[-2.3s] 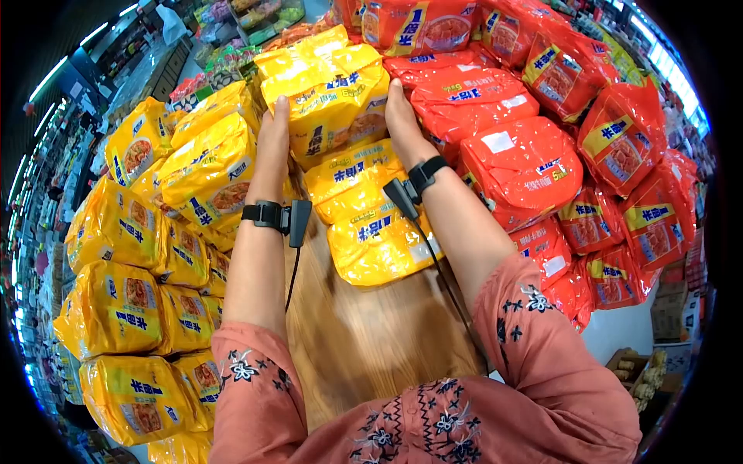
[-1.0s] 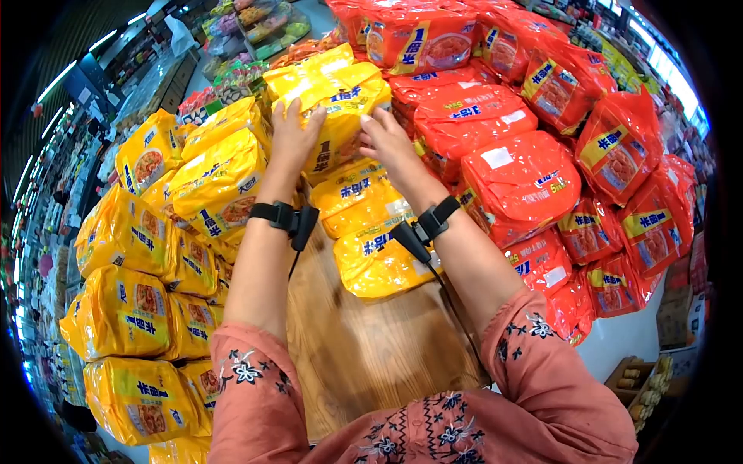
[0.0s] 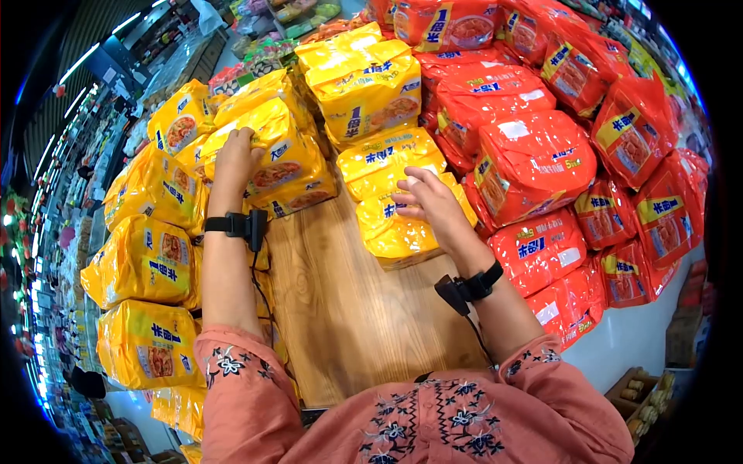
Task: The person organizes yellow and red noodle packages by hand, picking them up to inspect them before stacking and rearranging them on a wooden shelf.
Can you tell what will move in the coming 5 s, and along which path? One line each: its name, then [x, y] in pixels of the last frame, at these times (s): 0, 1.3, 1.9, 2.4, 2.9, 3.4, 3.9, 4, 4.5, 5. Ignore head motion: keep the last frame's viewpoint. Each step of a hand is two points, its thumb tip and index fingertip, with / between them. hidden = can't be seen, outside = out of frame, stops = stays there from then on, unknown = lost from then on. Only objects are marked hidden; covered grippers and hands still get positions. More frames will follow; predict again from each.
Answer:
yellow noodle multipack: [265, 145] [338, 327] [341, 336] [343, 334] [344, 336] [343, 337] [329, 318] [326, 313] [323, 301] [331, 315]
left hand: [260, 149]/[251, 137] [362, 345]/[357, 343] [194, 447]/[198, 410] unknown
right hand: [412, 179]/[405, 173] [400, 306]/[393, 307] [378, 312]/[376, 304] [373, 300]/[372, 297] [375, 305]/[375, 296] [381, 313]/[370, 302] [367, 303]/[361, 284] [363, 295]/[359, 281] [363, 276]/[358, 271] [368, 289]/[368, 293]

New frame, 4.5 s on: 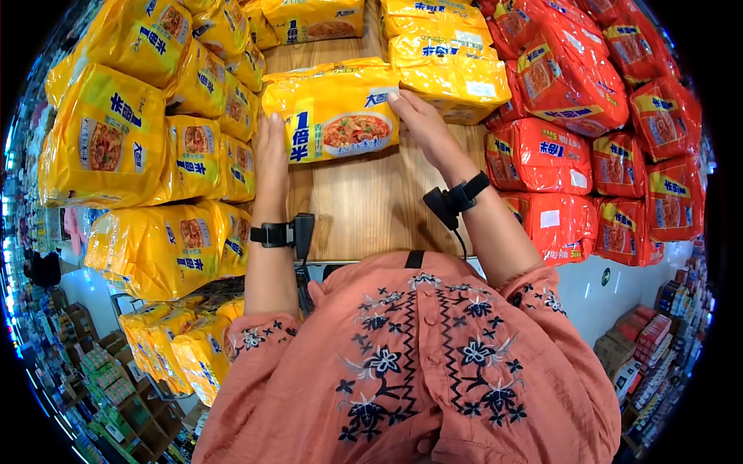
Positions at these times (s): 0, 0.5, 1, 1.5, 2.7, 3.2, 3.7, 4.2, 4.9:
yellow noodle multipack: [332, 111] [336, 131] [340, 134] [340, 134] [323, 138] [317, 147] [348, 142] [345, 154] [338, 155]
left hand: [273, 115]/[281, 108] [277, 124]/[284, 122] [274, 130]/[287, 131] [276, 123]/[293, 129] [258, 140]/[276, 139] [264, 161]/[264, 155] [288, 122]/[301, 117] [305, 130]/[314, 123] [311, 185]/[310, 179]
right hand: [392, 91]/[380, 93] [389, 112]/[381, 123] [396, 117]/[390, 130] [400, 112]/[385, 128] [383, 118]/[374, 134] [370, 132]/[364, 140] [394, 152]/[392, 126] [384, 209]/[387, 183] [394, 112]/[387, 102]

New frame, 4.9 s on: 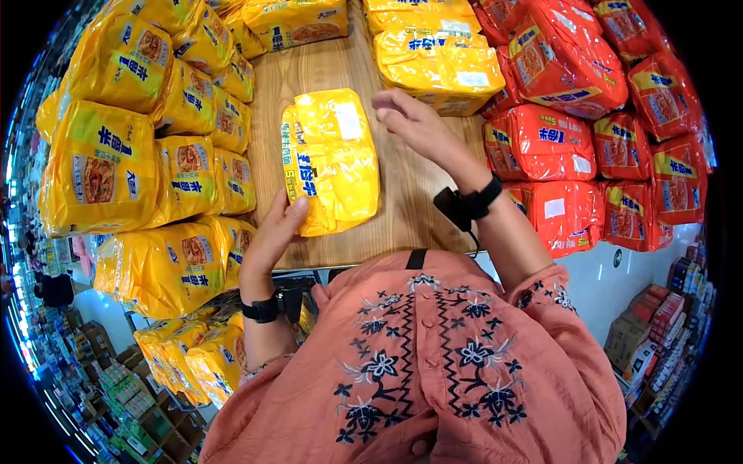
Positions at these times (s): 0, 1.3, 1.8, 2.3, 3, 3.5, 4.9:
yellow noodle multipack: [330, 161] [324, 165] [325, 167] [324, 169] [322, 72] outside [428, 6]
yellow noodle multipack: [296, 21] [296, 21] [296, 21] [296, 21] [296, 21] [296, 21] [301, 4]
left hand: [304, 195]/[305, 188] [281, 169]/[254, 159] [282, 169]/[248, 160] [248, 194]/[275, 181] [205, 126]/[240, 87] outside [289, 7]/[295, 12]
right hand: [382, 113]/[375, 102] [375, 154]/[386, 157] [376, 154]/[388, 157] [378, 152]/[375, 133] [424, 60]/[410, 13] outside [472, 71]/[473, 58]

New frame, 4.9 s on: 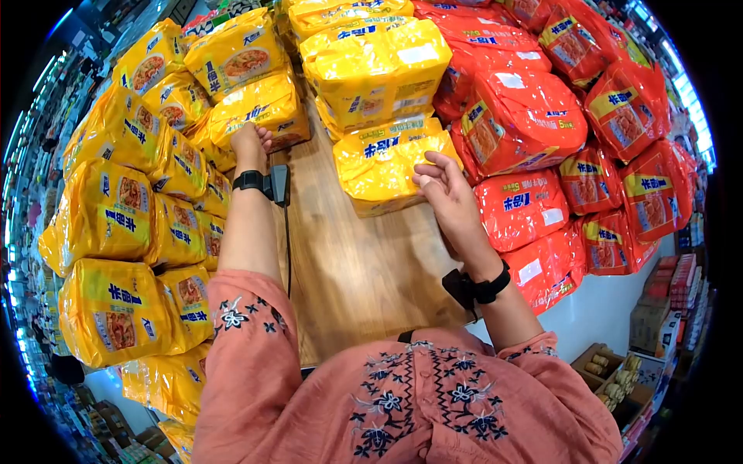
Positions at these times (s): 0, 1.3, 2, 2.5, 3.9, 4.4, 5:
yellow noodle multipack: [261, 114] [314, 280] [330, 286] [328, 288] [314, 287] [309, 290] [310, 283]
left hand: [250, 121]/[256, 126] [259, 315]/[270, 293] [263, 292]/[280, 286] [259, 305]/[285, 294] [242, 310]/[262, 287] [239, 313]/[264, 292] [248, 299]/[264, 285]
right hand: [424, 178]/[424, 157] [365, 285]/[355, 260] [372, 241]/[372, 260] [382, 246]/[373, 263] [378, 249]/[366, 262] [378, 248]/[360, 249] [363, 260]/[356, 254]

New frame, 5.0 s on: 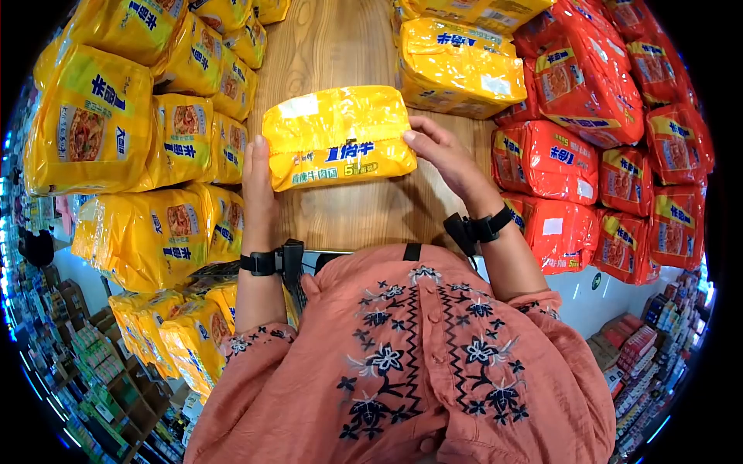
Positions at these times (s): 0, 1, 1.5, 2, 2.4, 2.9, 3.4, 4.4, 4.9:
yellow noodle multipack: [339, 137] [335, 135] [339, 143] [343, 146] [356, 142] [355, 142] [351, 146] [493, 28] [499, 25]
left hand: [254, 140]/[276, 135] [258, 134]/[267, 137] [317, 201]/[317, 211] [260, 119]/[266, 116] [280, 132]/[298, 133] [288, 138]/[307, 136] [289, 153]/[306, 148] [467, 6]/[457, 9] [475, 56]/[462, 30]
right hand: [408, 132]/[396, 128] [413, 128]/[403, 131] [383, 115]/[368, 101] [421, 173]/[419, 185] [438, 155]/[423, 147] [431, 162]/[417, 148] [417, 171]/[412, 144] [585, 60]/[590, 41] [555, 100]/[588, 80]

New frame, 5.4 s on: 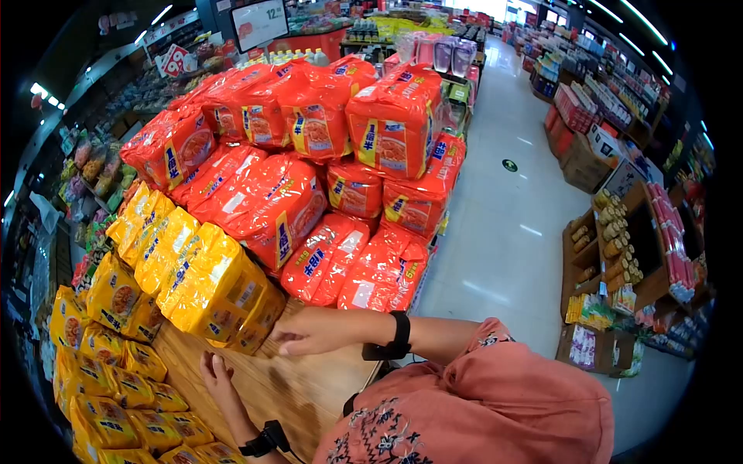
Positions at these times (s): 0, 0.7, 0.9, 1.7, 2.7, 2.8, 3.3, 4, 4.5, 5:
yellow noodle multipack: [114, 292] [114, 292] [114, 292] [113, 292] [193, 385] [210, 394] [242, 401] [247, 403] [240, 397] [239, 395]
left hand: [212, 355]/[204, 350] [184, 367]/[183, 360] [139, 344]/[144, 340] [96, 288]/[95, 291] [167, 388]/[165, 387] [192, 400]/[189, 399] [238, 433]/[231, 429] [232, 437]/[238, 427] [204, 425]/[216, 420] [219, 422]/[218, 415]
right hand: [283, 351]/[281, 340] [373, 385]/[375, 377] [301, 391]/[298, 385] [259, 373]/[259, 375] [275, 372]/[277, 375] [274, 370]/[277, 373] [260, 374]/[263, 372] [257, 394]/[247, 378] [243, 382]/[239, 370] [233, 373]/[235, 367]

